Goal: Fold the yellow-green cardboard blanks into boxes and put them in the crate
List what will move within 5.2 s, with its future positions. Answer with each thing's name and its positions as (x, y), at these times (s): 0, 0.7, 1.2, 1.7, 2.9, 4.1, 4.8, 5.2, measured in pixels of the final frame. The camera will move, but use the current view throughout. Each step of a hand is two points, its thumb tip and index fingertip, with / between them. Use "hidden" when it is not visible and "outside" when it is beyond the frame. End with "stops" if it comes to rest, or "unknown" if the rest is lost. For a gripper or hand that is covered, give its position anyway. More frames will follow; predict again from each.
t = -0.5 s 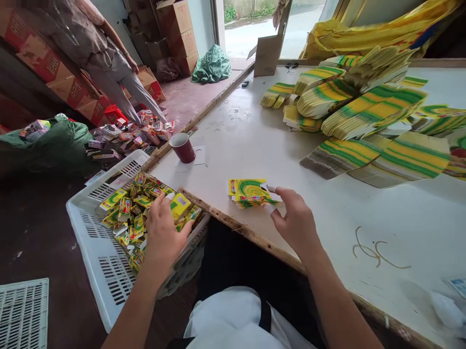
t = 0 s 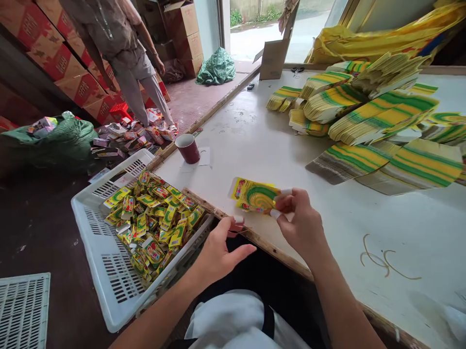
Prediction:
yellow-green cardboard box: (256, 196) (254, 232) (262, 239) (267, 244) (264, 243) (254, 236) (191, 209) hidden
left hand: (253, 245)/(246, 223) (251, 230)/(250, 221) (263, 262)/(256, 225) (268, 255)/(263, 230) (257, 253)/(258, 229) (249, 248)/(251, 225) (196, 222)/(185, 202) (238, 242)/(232, 222)
right hand: (277, 213)/(278, 200) (269, 243)/(260, 234) (268, 244)/(284, 213) (285, 232)/(255, 214) (270, 234)/(249, 222) (262, 247)/(255, 235) (270, 211)/(271, 192) (277, 205)/(272, 189)

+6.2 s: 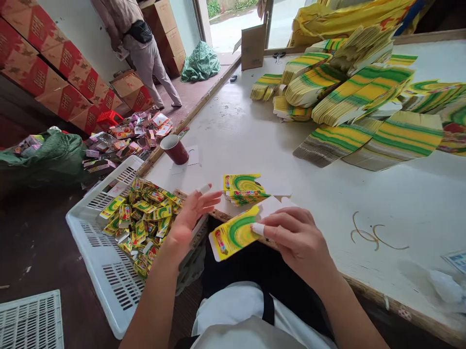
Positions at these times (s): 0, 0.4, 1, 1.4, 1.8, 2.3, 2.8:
yellow-green cardboard box: (239, 232) (255, 243) (250, 229) (245, 237) (252, 231) (244, 227) hidden
left hand: (197, 233)/(222, 195) (260, 257)/(250, 218) (246, 248)/(239, 218) (238, 255)/(244, 228) (246, 250)/(243, 222) (238, 245)/(232, 218) (197, 229)/(191, 213)
right hand: (268, 228)/(249, 234) (261, 230)/(255, 204) (261, 231)/(248, 213) (266, 239)/(251, 235) (259, 241)/(255, 210) (260, 218)/(249, 204) (266, 197)/(253, 184)

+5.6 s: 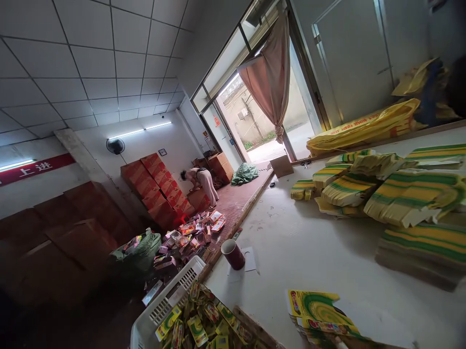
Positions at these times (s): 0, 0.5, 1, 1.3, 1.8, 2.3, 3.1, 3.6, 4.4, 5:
yellow-green cardboard box: hidden hidden outside (229, 328) hidden hidden hidden hidden hidden hidden
yellow-green cardboard box: (317, 307) (317, 307) (317, 307) (317, 307) (321, 310) outside outside outside outside outside

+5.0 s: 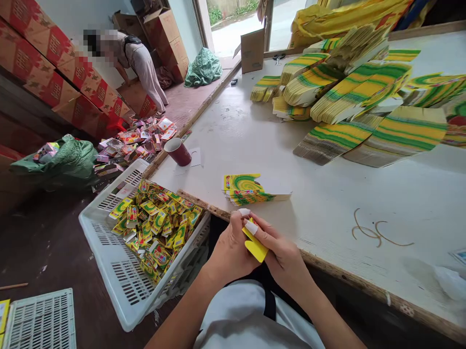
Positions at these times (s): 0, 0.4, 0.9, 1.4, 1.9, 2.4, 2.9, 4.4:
yellow-green cardboard box: (254, 239) (249, 230) (199, 207) hidden hidden hidden hidden hidden
yellow-green cardboard box: (244, 183) (244, 183) (244, 183) (243, 183) (215, 224) (213, 223) (226, 221) (250, 236)
left hand: (260, 249)/(252, 217) (246, 246)/(245, 221) (204, 220)/(192, 204) (226, 218)/(218, 204) (186, 215)/(224, 210) (184, 223)/(213, 208) unknown
right hand: (260, 240)/(248, 219) (267, 237)/(251, 229) (259, 213)/(264, 188) (266, 196)/(261, 182) (236, 240)/(240, 218) (230, 249)/(234, 211) (236, 243)/(233, 222) (260, 236)/(243, 220)

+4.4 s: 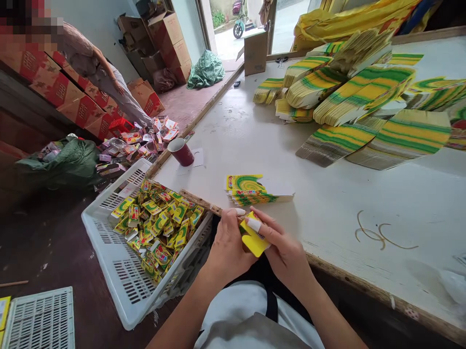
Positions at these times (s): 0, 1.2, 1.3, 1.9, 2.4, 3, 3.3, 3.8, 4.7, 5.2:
yellow-green cardboard box: (247, 184) (246, 184) (245, 186) (224, 215) (242, 230) (260, 239) (259, 226) (254, 221) (251, 234) (245, 227)
left hand: (253, 244)/(246, 217) (212, 216)/(204, 203) (227, 221)/(219, 206) (212, 219)/(229, 207) (246, 259)/(241, 208) (265, 252)/(258, 219) (251, 237)/(255, 217) (249, 232)/(245, 210) (255, 251)/(253, 220) (247, 242)/(242, 219)
right hand: (263, 236)/(246, 219) (267, 194)/(258, 183) (267, 196)/(261, 183) (239, 237)/(237, 218) (269, 236)/(252, 241) (266, 224)/(245, 212) (260, 223)/(251, 224) (268, 226)/(262, 230) (252, 234)/(244, 208) (260, 233)/(247, 218)

